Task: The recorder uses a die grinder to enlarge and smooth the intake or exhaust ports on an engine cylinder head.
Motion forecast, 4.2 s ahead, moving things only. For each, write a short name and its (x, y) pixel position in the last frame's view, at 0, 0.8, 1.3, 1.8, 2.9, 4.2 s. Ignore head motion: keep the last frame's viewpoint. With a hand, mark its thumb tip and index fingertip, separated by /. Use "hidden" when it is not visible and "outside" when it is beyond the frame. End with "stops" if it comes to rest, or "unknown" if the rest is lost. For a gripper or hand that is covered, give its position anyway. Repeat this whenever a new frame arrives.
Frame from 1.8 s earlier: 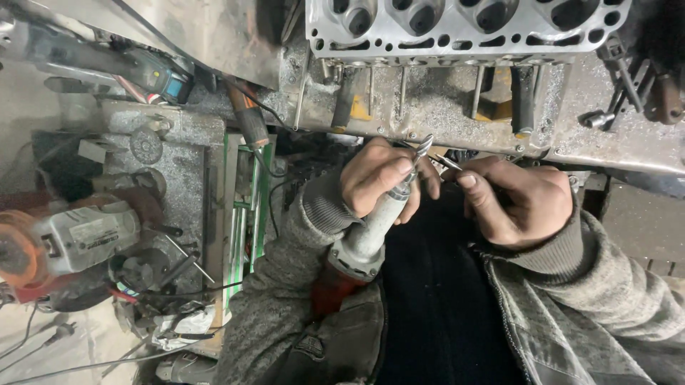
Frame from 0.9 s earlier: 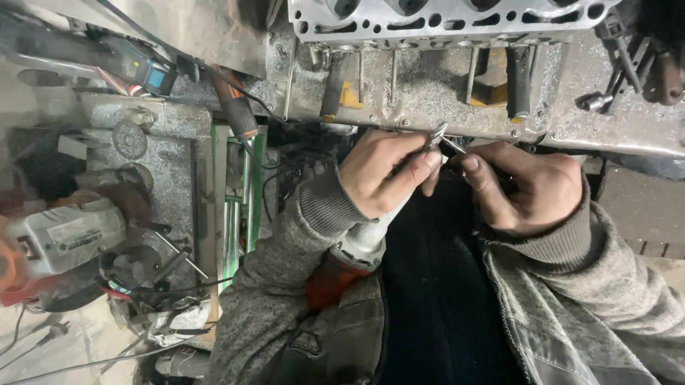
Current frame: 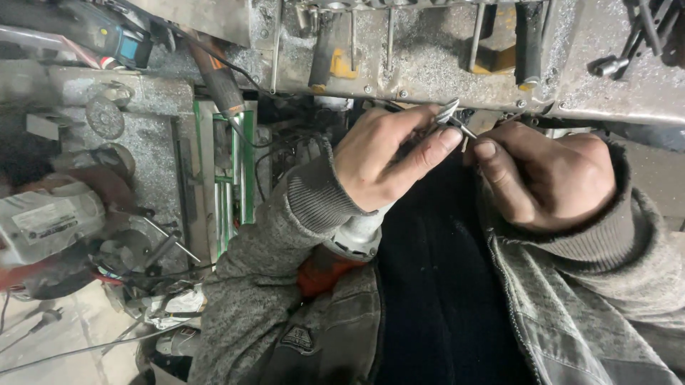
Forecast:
thin metal pick rod: (467, 130) (479, 140) (477, 143) (472, 138) (474, 143) (451, 135)
left hand: (452, 146)/(443, 149) (469, 159)/(450, 164) (455, 169)/(455, 168) (439, 159)/(467, 138) (448, 145)/(432, 181) (414, 144)/(399, 185)
right hand: (487, 146)/(484, 156) (502, 166)/(494, 167) (500, 161)/(495, 162) (491, 155)/(491, 163) (496, 159)/(491, 167) (461, 147)/(466, 142)

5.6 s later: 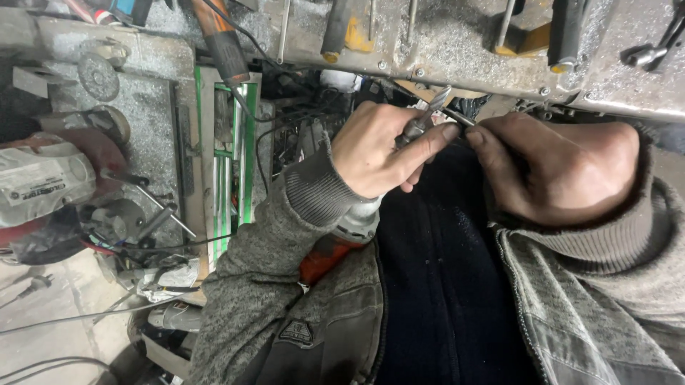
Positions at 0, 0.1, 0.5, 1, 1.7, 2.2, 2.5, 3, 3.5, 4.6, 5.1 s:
red and silver die grinder: (359, 217) (359, 217) (359, 220) (359, 222) (357, 219) (358, 222) (359, 225) (362, 229) (360, 234) (361, 228) (359, 237)
thin metal pick rod: (461, 119) (460, 121) (464, 124) (463, 128) (447, 115) (450, 118) (451, 118) (457, 106) (450, 120) (450, 122) (458, 125)
left hand: (444, 135)/(427, 155) (446, 137)/(432, 155) (449, 140)/(431, 155) (445, 129)/(425, 156) (434, 119)/(425, 147) (437, 128)/(424, 148) (439, 127)/(421, 142) (436, 120)/(421, 126) (434, 122)/(422, 127) (440, 135)/(423, 131) (442, 126)/(424, 133)
right hand: (473, 138)/(485, 135) (476, 136)/(484, 134) (482, 143)/(486, 140) (470, 146)/(484, 143) (465, 124)/(465, 134) (465, 133)/(472, 133) (461, 129)/(472, 129) (468, 133)/(476, 131) (460, 130)/(471, 134) (468, 138)/(482, 138) (473, 133)/(484, 143)

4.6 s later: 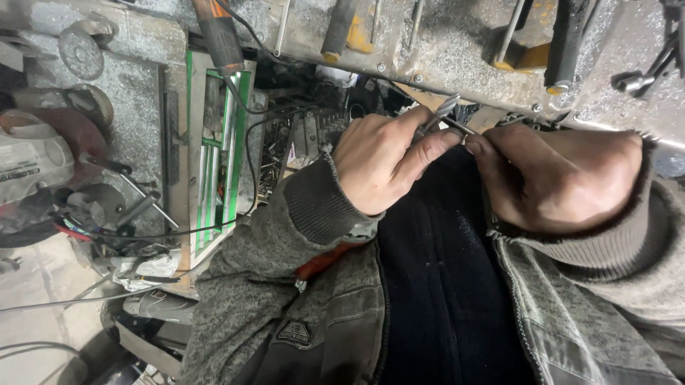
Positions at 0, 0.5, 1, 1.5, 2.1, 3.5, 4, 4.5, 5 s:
red and silver die grinder: (362, 229) (358, 238) (318, 257) (323, 260) (324, 262) (352, 244) (361, 236) (355, 218) (354, 218)
thin metal pick rod: (461, 127) (467, 131) (515, 140) (476, 135) (471, 133) (482, 129) (467, 127) (475, 123) (442, 107)
left hand: (451, 140)/(430, 134) (452, 130)/(429, 136) (442, 135)/(434, 128) (451, 144)/(437, 143) (451, 138)/(434, 141) (451, 137)/(433, 142) (448, 135)/(428, 151) (416, 116)/(394, 108) (405, 112)/(403, 113)
right hand: (478, 145)/(492, 147) (482, 140)/(491, 151) (559, 168)/(540, 167) (485, 148)/(495, 144) (488, 136)/(488, 151) (509, 154)/(508, 153) (478, 131)/(482, 144) (490, 134)/(494, 152) (456, 114)/(462, 121)

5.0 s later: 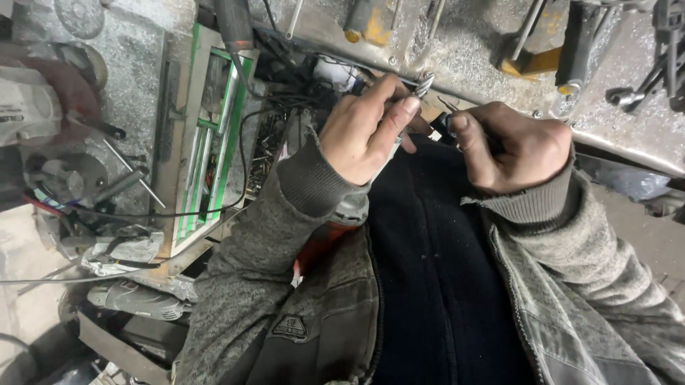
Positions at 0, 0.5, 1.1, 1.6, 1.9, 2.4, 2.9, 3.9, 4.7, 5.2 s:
thin metal pick rod: (447, 106) (439, 104) (436, 103) (436, 104) (435, 102) (434, 112) (434, 111) (439, 97) (444, 107) (448, 108)
left hand: (415, 105)/(410, 108) (422, 107)/(416, 128) (431, 117)/(414, 100) (422, 104)/(418, 122) (426, 102)/(416, 121) (424, 114)/(412, 126) (426, 123)/(412, 136) (428, 104)/(412, 120) (424, 115)/(426, 115) (426, 119)/(431, 116)
right hand: (461, 113)/(464, 122) (449, 110)/(456, 114) (449, 110)/(459, 134) (447, 109)/(455, 133) (447, 106)/(456, 131) (447, 115)/(449, 134) (447, 118)/(456, 144) (455, 101)/(456, 124) (459, 115)/(456, 125) (465, 117)/(464, 123)

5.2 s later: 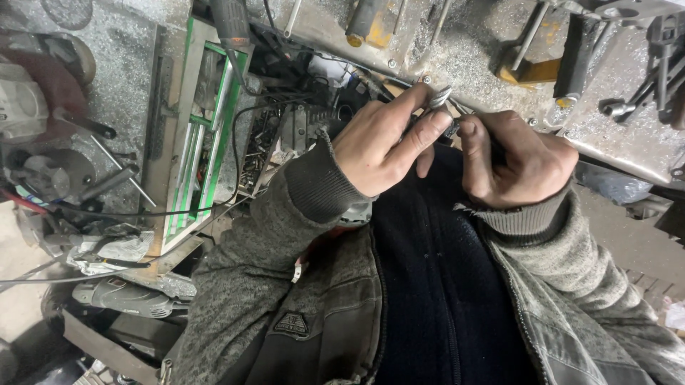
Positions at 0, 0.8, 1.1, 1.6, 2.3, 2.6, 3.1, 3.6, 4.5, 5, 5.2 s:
red and silver die grinder: (358, 213) (359, 204) (360, 205) (362, 202) (362, 204) (364, 203) (364, 184) (386, 205) (459, 292) (397, 363) (371, 360)
thin metal pick rod: (459, 107) (463, 104) (455, 103) (454, 100) (454, 102) (453, 103) (510, 135) (531, 195) (498, 181) (395, 241) (362, 255)
left hand: (442, 119)/(444, 115) (434, 114)/(443, 107) (430, 108)/(441, 102) (445, 123)/(435, 100) (445, 119)/(437, 121) (450, 125)/(444, 124) (464, 128)/(440, 143) (485, 145)/(463, 161) (496, 208)/(488, 199) (397, 283)/(402, 276) (363, 285)/(370, 279)
right hand: (477, 117)/(474, 124) (484, 116)/(481, 138) (474, 111)/(469, 121) (473, 108)/(472, 118) (470, 109)/(475, 134) (464, 110)/(466, 133) (502, 153)/(496, 136) (516, 206)/(511, 194) (499, 182)/(498, 192) (394, 247)/(402, 250) (365, 262)/(368, 266)

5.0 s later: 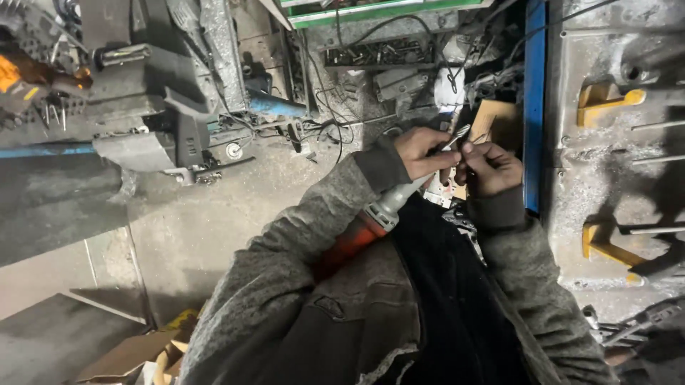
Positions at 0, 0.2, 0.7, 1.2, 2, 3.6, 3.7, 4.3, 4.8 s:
red and silver die grinder: (386, 209) (359, 198) (336, 184) (332, 182) (331, 171) (320, 178) (324, 178) (366, 201) (440, 214)
thin metal pick rod: (474, 143) (433, 133) (378, 150) (371, 157) (367, 155) hidden hidden hidden (487, 223)
hammer with dark handle: hidden hidden hidden hidden hidden hidden hidden (498, 222) (527, 286)
left hand: (458, 158)/(458, 163) (418, 146)/(420, 152) (370, 133)/(376, 136) (370, 146)/(366, 147) (375, 142)/(376, 139) (372, 152)/(376, 148) (373, 152)/(377, 149) (424, 181)/(427, 180) (514, 215)/(515, 214)
right hand: (469, 145)/(467, 156) (430, 139)/(425, 146) (381, 146)/(376, 152) (374, 155)/(374, 161) (372, 151)/(373, 153) unknown

